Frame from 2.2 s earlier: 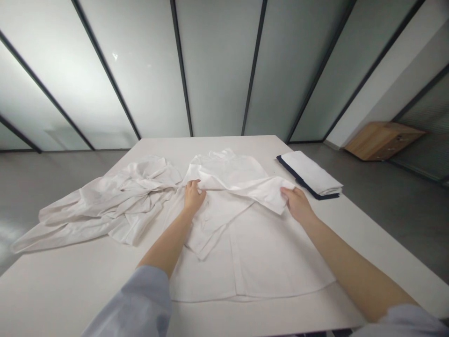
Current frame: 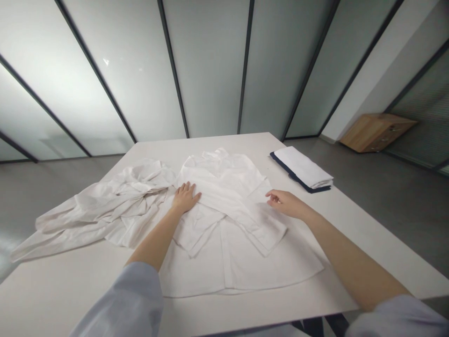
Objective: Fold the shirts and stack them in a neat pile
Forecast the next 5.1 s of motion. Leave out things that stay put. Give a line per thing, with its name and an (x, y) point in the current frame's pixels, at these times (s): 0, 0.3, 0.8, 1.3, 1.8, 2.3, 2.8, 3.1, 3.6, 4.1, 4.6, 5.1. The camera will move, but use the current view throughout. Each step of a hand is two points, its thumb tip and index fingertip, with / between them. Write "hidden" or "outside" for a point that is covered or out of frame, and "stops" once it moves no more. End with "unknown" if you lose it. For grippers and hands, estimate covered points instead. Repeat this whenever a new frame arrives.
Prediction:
white shirt: (228, 215) (227, 216) (228, 226) (228, 227) (226, 225) (226, 226) (226, 226) (228, 225) stops
left hand: (199, 194)/(194, 185) (200, 196)/(194, 185) (202, 195)/(195, 190) (189, 172)/(190, 169) (181, 169)/(183, 168) (197, 171)/(192, 169) (198, 176)/(192, 170) (206, 190)/(199, 181) (204, 192)/(199, 184) (204, 193)/(199, 184) (204, 192)/(196, 180) (206, 193)/(200, 184)
right hand: (269, 203)/(264, 199) (251, 194)/(250, 185) (254, 198)/(256, 195) (257, 195)/(256, 192) (258, 195)/(256, 192) (258, 195)/(256, 192) (258, 195)/(255, 192) (258, 195)/(255, 192) (259, 195)/(256, 193) (259, 195)/(256, 193) (259, 196)/(256, 192) (252, 190)/(251, 187)

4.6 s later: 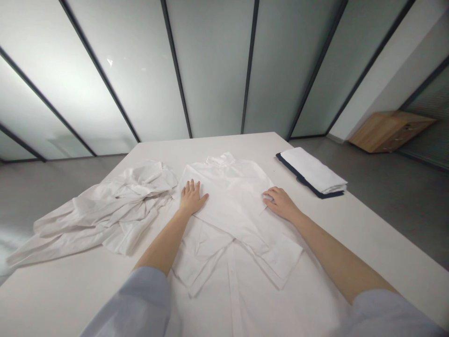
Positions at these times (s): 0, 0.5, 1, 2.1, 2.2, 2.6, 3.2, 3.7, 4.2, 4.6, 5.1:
white shirt: (232, 231) (233, 233) (235, 255) (235, 264) (235, 265) (235, 265) (234, 264) (234, 264) (235, 260) (233, 240) (231, 216)
left hand: (206, 195)/(198, 183) (209, 197)/(202, 186) (206, 207)/(199, 196) (205, 176)/(208, 178) (205, 175)/(208, 179) (205, 182)/(204, 172) (218, 184)/(207, 177) (219, 187)/(212, 177) (229, 200)/(219, 187) (226, 188)/(218, 177) (223, 202)/(215, 190)
right hand: (265, 200)/(262, 196) (258, 194)/(256, 190) (249, 200)/(251, 196) (244, 172)/(241, 176) (244, 171)/(241, 177) (242, 179)/(239, 174) (236, 179)/(240, 178) (230, 182)/(240, 174) (237, 180)/(239, 172) (229, 205)/(236, 190) (227, 189)/(232, 178)

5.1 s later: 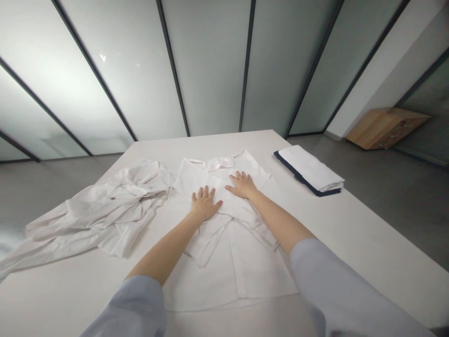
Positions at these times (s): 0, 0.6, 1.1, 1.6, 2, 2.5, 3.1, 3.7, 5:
white shirt: (229, 215) (226, 196) (226, 187) (226, 187) (227, 187) (226, 182) (225, 182) stops
left hand: (221, 201)/(213, 189) (218, 186)/(210, 177) (211, 198)/(205, 189) (209, 200)/(204, 195) (208, 200)/(204, 202) (214, 205)/(207, 194) (227, 228)/(226, 207) (226, 217)/(229, 214) (182, 207)/(186, 210)
right hand: (225, 188)/(230, 176) (230, 200)/(235, 188) (231, 187)/(235, 178) (245, 201)/(243, 198) (245, 204)/(242, 198) (243, 202)/(240, 194) (240, 209)/(237, 207) (240, 212)/(238, 209) (280, 195)/(280, 201)

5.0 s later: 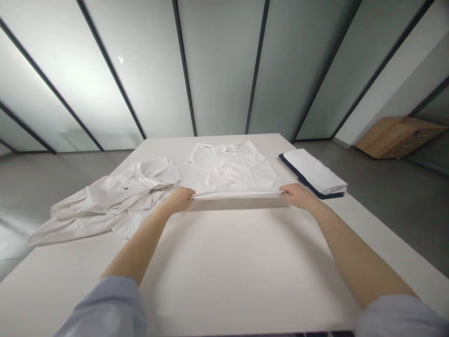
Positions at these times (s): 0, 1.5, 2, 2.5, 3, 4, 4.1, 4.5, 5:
white shirt: (230, 176) (231, 193) (232, 182) (230, 182) (232, 185) (231, 202) (231, 202) (232, 200) (227, 196)
left hand: (189, 200)/(192, 203) (181, 172)/(181, 178) (193, 161)/(192, 161) (211, 177)/(207, 167) (210, 184)/(203, 178) (189, 184)/(180, 180) (188, 185)/(181, 184) (182, 183)/(183, 184) (180, 182)/(182, 181)
right hand: (283, 195)/(283, 200) (285, 174)/(287, 178) (267, 159)/(268, 160) (248, 175)/(251, 164) (264, 178)/(270, 175) (276, 178)/(275, 176) (275, 177)/(273, 177) (277, 168)/(273, 168) (267, 179)/(266, 175)

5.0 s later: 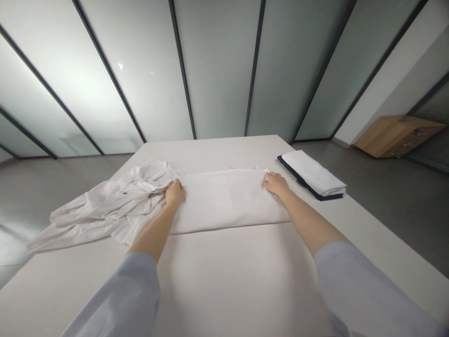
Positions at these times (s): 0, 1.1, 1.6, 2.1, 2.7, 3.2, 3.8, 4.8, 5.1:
white shirt: (226, 199) (229, 186) (228, 185) (228, 185) (227, 186) (227, 186) (225, 186) (229, 199) (228, 200)
left hand: (179, 186)/(181, 185) (229, 191)/(222, 187) (228, 194)/(224, 185) (202, 195)/(195, 186) unknown
right hand: (265, 181)/(265, 177) (233, 187)/(235, 182) (230, 192)/(230, 187) (257, 191)/(261, 183) (258, 192)/(261, 185) (256, 193)/(256, 184) (244, 197)/(245, 190) (247, 189)/(244, 187) (253, 189)/(252, 185)

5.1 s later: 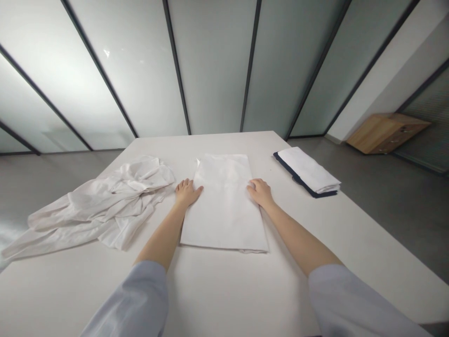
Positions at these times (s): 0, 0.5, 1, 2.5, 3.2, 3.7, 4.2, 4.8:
white shirt: (224, 198) (224, 199) (223, 200) (224, 202) (223, 178) (223, 178) (223, 180) (224, 183)
left hand: (201, 187)/(193, 182) (201, 186)/(198, 182) (196, 180)/(193, 172) (195, 173)/(190, 174) (197, 195)/(199, 189) stops
right hand: (248, 187)/(248, 183) (248, 187)/(251, 185) (251, 184)/(248, 175) (257, 170)/(254, 169) (255, 191)/(248, 184) (251, 195)/(245, 188) (248, 195)/(245, 191) (248, 197)/(244, 187)

